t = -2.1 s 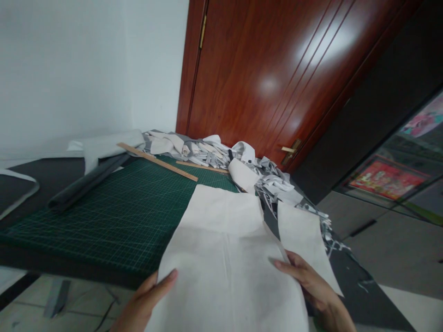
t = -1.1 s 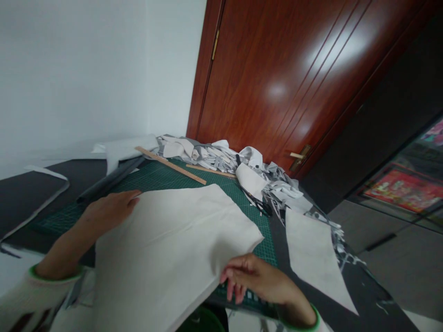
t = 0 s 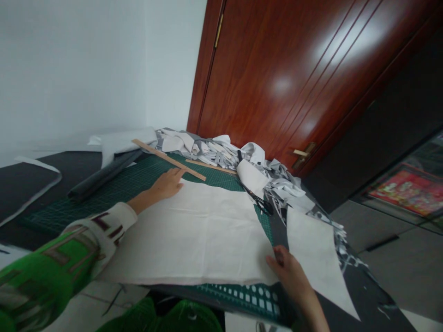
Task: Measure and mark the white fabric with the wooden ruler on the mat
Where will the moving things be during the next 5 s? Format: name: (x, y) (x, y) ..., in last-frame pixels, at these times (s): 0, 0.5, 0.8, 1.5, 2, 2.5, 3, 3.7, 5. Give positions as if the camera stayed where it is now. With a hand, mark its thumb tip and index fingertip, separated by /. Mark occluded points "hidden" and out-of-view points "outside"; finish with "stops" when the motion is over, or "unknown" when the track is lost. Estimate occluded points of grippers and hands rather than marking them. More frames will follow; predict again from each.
large white fabric piece: (197, 235) (196, 242) (196, 242) (198, 243) (195, 243) (195, 243) (199, 244) (187, 247) (191, 251)
left hand: (183, 181)/(187, 172) (188, 211)/(193, 194) (184, 201)/(188, 187) (184, 201)/(187, 187) (183, 202)/(187, 187) (182, 198)/(183, 183) (192, 215)/(196, 193) (187, 223)/(197, 207) (195, 217)/(203, 208)
right hand: (266, 256)/(269, 256) (266, 280)/(270, 280) (261, 258)/(263, 260) (257, 231)/(259, 237) (207, 239)/(206, 217) (235, 225)/(238, 212) (250, 227)/(254, 230) (219, 242)/(214, 245) (249, 244)/(242, 243)

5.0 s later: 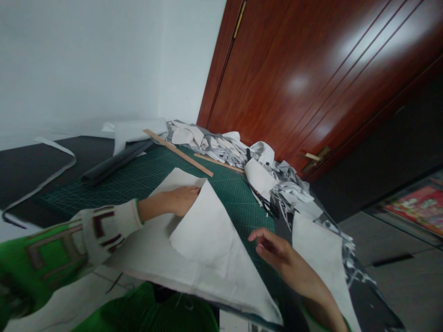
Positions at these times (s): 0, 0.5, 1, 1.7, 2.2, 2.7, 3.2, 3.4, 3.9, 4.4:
large white fabric piece: (194, 244) (199, 234) (198, 238) (198, 240) (194, 234) stops
left hand: (200, 212)/(208, 204) (217, 211)/(222, 192) (193, 213)/(201, 186) (183, 190)/(168, 175) (174, 180)/(175, 169) unknown
right hand: (254, 246)/(247, 244) (254, 256)/(245, 232) (259, 254)/(251, 245) (260, 256)/(256, 253) (258, 253)/(255, 250) (256, 252)/(253, 251) (259, 251)/(256, 251) (258, 248)/(255, 246) (263, 227)/(255, 231) (214, 177)/(214, 176)

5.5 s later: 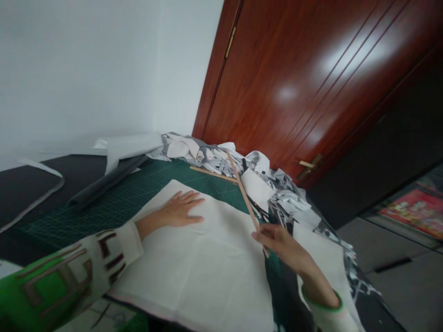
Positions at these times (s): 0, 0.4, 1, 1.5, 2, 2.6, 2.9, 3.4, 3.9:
wooden ruler: (246, 199) (259, 260) (239, 268) (236, 267) (234, 266) stops
left hand: (202, 220)/(203, 200) (201, 223)/(203, 201) (237, 248)/(238, 225) (236, 265)/(240, 229) (237, 265)/(241, 227) (238, 257)/(241, 225) (238, 255)/(241, 225) (239, 243)/(241, 221) (241, 238)/(243, 214)
right hand: (251, 232)/(260, 243) (260, 301)/(269, 322) (236, 301)/(237, 319) (244, 309)/(235, 315) (243, 318)/(235, 286) (249, 288)/(242, 266) (246, 248)/(241, 231) (247, 227)/(243, 215) (248, 223)/(246, 213)

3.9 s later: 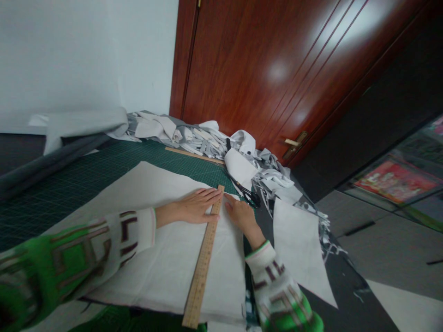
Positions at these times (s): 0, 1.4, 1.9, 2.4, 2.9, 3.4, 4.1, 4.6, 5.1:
wooden ruler: (207, 245) (207, 245) (207, 245) (203, 239) (195, 218) (190, 203) (182, 188) (179, 183) (176, 182)
small pink tailor's chalk: hidden hidden hidden hidden hidden (225, 205) (218, 199) (213, 193) (211, 193)
left hand: (219, 219)/(222, 195) (219, 222)/(222, 196) (219, 221)/(223, 200) (211, 209)/(209, 195) (172, 204)/(162, 196) (161, 203)/(156, 199) (177, 211)/(189, 191) (179, 209)/(186, 190) (177, 212)/(183, 188)
right hand: (227, 203)/(226, 194) (228, 199)/(228, 201) (227, 200)/(228, 203) (233, 203)/(234, 208) (232, 205)/(234, 209) (224, 204)/(228, 210) (217, 197)/(223, 204) (212, 190)/(217, 199) (209, 189)/(215, 198)

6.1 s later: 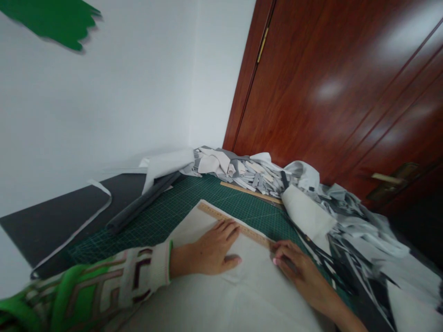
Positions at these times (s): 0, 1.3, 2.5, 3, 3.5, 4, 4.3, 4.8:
wooden ruler: (237, 226) (239, 226) (239, 228) (239, 228) (239, 228) (239, 228) (236, 226) (241, 218)
small pink tailor's chalk: (275, 261) (282, 260) (278, 260) (280, 256) (221, 206) (205, 205) (218, 203) (282, 219)
left hand: (240, 262)/(244, 235) (239, 262)/(242, 233) (241, 262)/(232, 227) (240, 261)/(228, 223) (240, 261)/(224, 217) (235, 258)/(221, 221) (234, 250)/(225, 219) (225, 221)/(224, 219)
right hand: (276, 257)/(277, 266) (282, 257)/(282, 263) (278, 257)/(281, 267) (279, 251)/(282, 260) (221, 204)/(225, 209) (207, 203)/(207, 207) (218, 202)/(220, 207) (282, 217)/(284, 222)

